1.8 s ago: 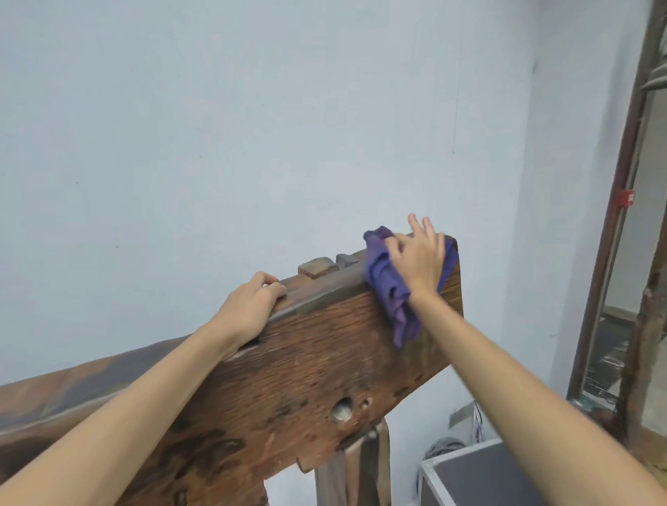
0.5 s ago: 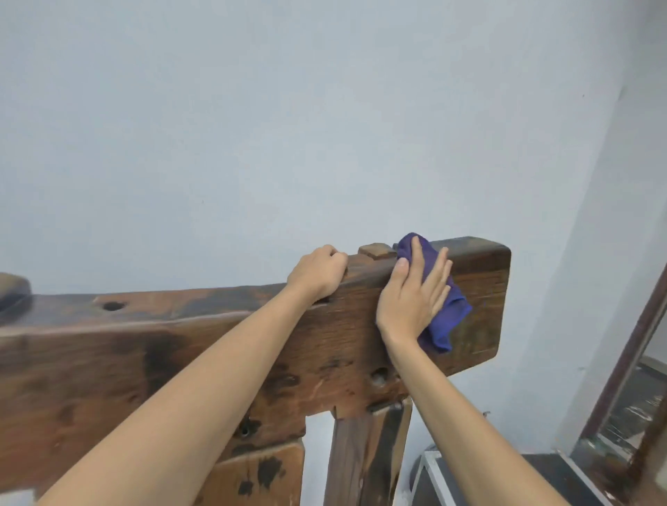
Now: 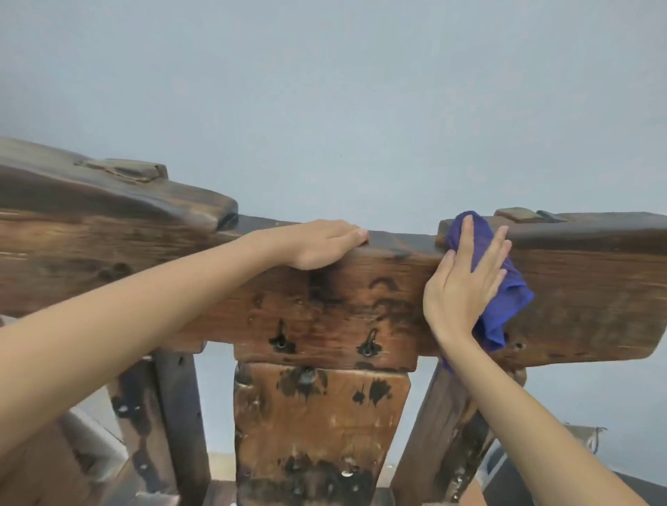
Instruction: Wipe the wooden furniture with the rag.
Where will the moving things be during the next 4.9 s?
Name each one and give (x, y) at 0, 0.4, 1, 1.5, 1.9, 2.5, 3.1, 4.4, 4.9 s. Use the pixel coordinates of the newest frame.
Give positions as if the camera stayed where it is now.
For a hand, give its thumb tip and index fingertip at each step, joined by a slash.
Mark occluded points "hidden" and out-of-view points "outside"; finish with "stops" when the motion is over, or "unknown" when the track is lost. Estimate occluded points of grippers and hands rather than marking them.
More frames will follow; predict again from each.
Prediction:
purple rag: (492, 286) (334, 251) (307, 350) (91, 306) outside (111, 190) (388, 245) (361, 250) (418, 285)
left hand: (363, 231)/(363, 245) (214, 224)/(207, 192) (103, 213)/(92, 180) (57, 191)/(93, 175) outside (55, 134)/(79, 167) (175, 180)/(180, 191) (350, 231)/(340, 240) (365, 222)/(350, 234)
right hand: (453, 257)/(470, 222) (292, 216)/(283, 203) (292, 368)/(240, 364) (59, 320)/outside outside (72, 137)/(114, 151) (368, 214)/(396, 231) (371, 234)/(382, 219) (418, 297)/(436, 257)

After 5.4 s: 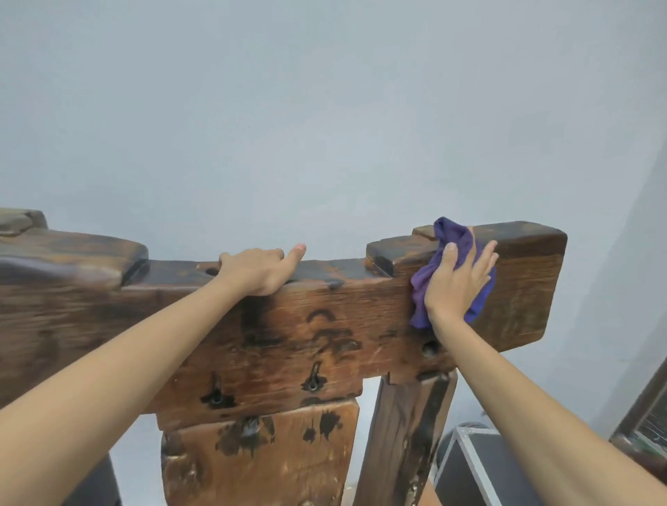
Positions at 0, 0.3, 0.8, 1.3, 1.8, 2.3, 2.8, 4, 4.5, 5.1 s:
purple rag: (443, 269) (320, 320) (374, 337) (322, 342) (419, 333) (466, 273) (512, 236) (565, 282) (524, 254) (547, 226)
left hand: (299, 241)/(279, 260) (284, 236)/(275, 265) (290, 247)/(276, 275) (303, 246)/(278, 260) (295, 255)/(278, 264) (324, 240)/(306, 255) (455, 237)/(417, 244) stops
right hand: (451, 247)/(472, 232) (277, 308)/(302, 271) (363, 352)/(339, 332) (309, 327)/(350, 307) (413, 339)/(419, 302) (438, 256)/(452, 229) (502, 210)/(513, 224) (550, 251)/(535, 256) (498, 222)/(475, 220) (525, 213)/(505, 223)

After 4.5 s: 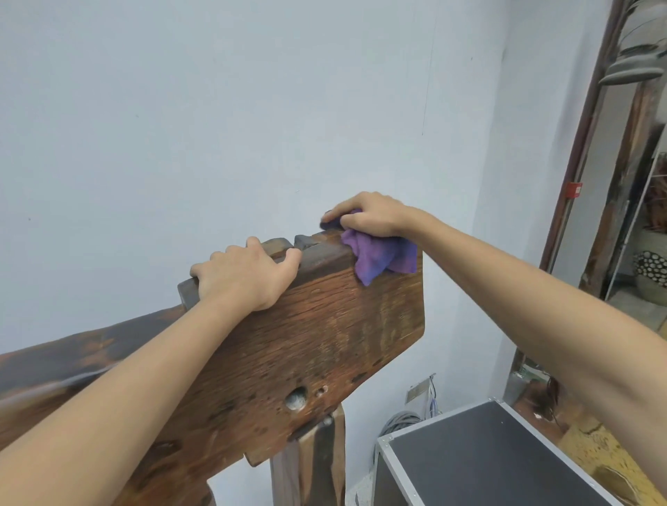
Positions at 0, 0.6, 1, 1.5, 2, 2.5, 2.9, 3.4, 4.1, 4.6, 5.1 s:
purple rag: (379, 252) (403, 214) (425, 314) (336, 351) (241, 398) (227, 412) outside outside outside outside outside
left hand: (289, 248)/(252, 262) (287, 249)/(253, 262) (289, 246)/(252, 258) (289, 249)/(254, 267) (240, 278)/(243, 271) outside/(56, 397) outside outside outside outside unknown
right hand: (344, 221)/(323, 222) (380, 204)/(366, 218) (420, 291)/(412, 300) (362, 328)/(380, 313) (222, 382)/(231, 330) (245, 388)/(283, 357) outside outside outside outside outside

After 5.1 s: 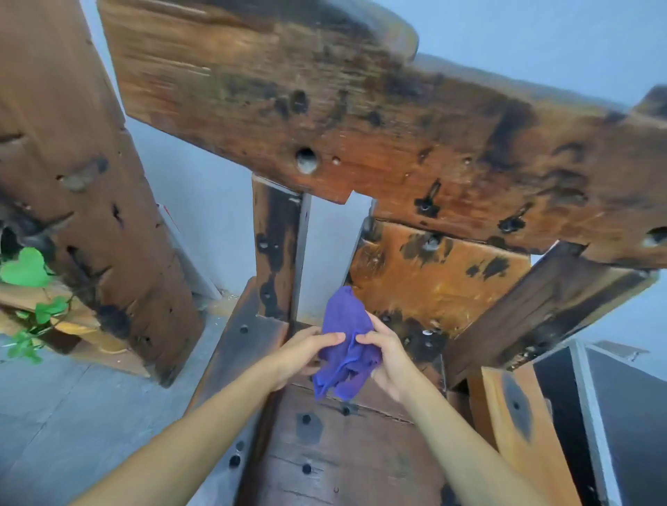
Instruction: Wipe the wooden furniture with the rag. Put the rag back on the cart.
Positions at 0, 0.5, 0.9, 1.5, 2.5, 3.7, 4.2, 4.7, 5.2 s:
purple rag: (345, 346) (391, 282) (443, 90) (382, 203) (651, 185) outside hidden hidden hidden
left hand: (346, 339)/(347, 341) (383, 288)/(381, 265) (380, 69)/(441, 61) (353, 234)/(364, 200) (604, 204)/outside outside outside unknown
right hand: (356, 345)/(348, 314) (427, 284)/(398, 263) (477, 110)/(452, 101) (393, 225)/(381, 216) (666, 220)/outside outside unknown

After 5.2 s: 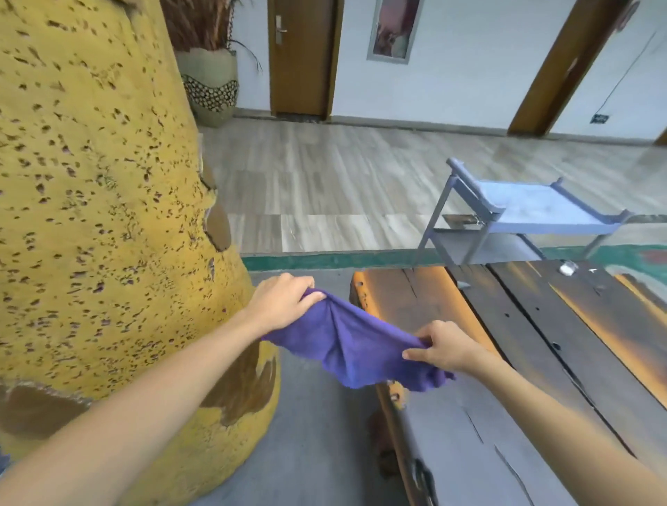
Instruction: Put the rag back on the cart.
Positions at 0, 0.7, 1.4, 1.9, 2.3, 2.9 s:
purple rag: (352, 342) (401, 230) (395, 161) (430, 159) (464, 161) (460, 198)
left hand: (324, 291)/(304, 297) (367, 208)/(355, 197) (377, 135)/(373, 144) (431, 133)/(432, 136) (485, 135)/(483, 134) (480, 197)/(481, 197)
right hand: (404, 354)/(431, 357) (437, 249)/(447, 250) (430, 177)/(423, 180) (434, 173)/(445, 181) (467, 187)/(470, 185) (451, 202)/(446, 205)

